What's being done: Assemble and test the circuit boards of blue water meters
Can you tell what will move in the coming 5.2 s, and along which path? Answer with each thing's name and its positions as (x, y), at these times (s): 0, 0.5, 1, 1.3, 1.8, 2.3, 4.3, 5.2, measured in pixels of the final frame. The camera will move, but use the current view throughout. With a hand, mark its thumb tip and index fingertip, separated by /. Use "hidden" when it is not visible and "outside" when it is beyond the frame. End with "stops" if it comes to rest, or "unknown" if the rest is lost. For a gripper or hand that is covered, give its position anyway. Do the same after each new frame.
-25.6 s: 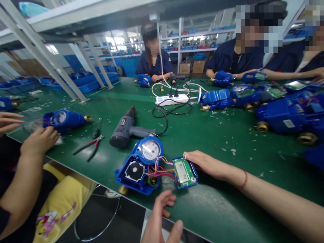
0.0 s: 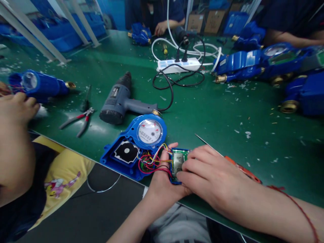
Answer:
LCD circuit board in blue tray: (180, 164) (178, 163) (177, 165) (181, 164) (152, 169) hidden (181, 168) (179, 166)
red and grey cutting pliers: (83, 119) (83, 119) (83, 119) (83, 119) (83, 119) (78, 127) (196, 179) (251, 125)
left hand: (200, 186)/(177, 145) (191, 158)/(182, 144) (181, 150)/(178, 139) (191, 173)/(180, 143) (119, 141)/(126, 131) outside (199, 192)/(175, 146) (195, 183)/(170, 149)
right hand: (184, 179)/(184, 184) (173, 176)/(177, 183) (182, 172)/(181, 183) (188, 173)/(184, 179) (65, 124)/(64, 127) (71, 133)/(78, 127) (217, 177)/(193, 166) (230, 143)/(218, 127)

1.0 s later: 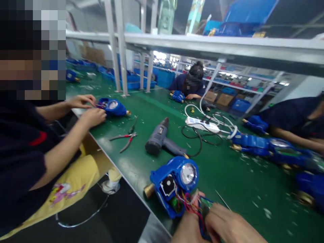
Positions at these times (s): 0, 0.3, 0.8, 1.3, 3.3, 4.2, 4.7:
LCD circuit board in blue tray: (207, 216) (210, 217) (199, 206) hidden (210, 221) (207, 218) (207, 219)
red and grey cutting pliers: (127, 140) (127, 140) (127, 140) (123, 144) (232, 235) (274, 200) (230, 179)
left hand: (211, 201)/(206, 188) (220, 232)/(208, 194) (172, 172)/(173, 165) (82, 104)/(102, 108) outside/(203, 195) outside/(198, 197) outside/(199, 194)
right hand: (214, 225)/(213, 238) (218, 230)/(215, 236) (144, 146)/(139, 147) (122, 148)/(126, 145) (254, 237)/(229, 220) (258, 210)/(247, 191) (239, 188)/(228, 170)

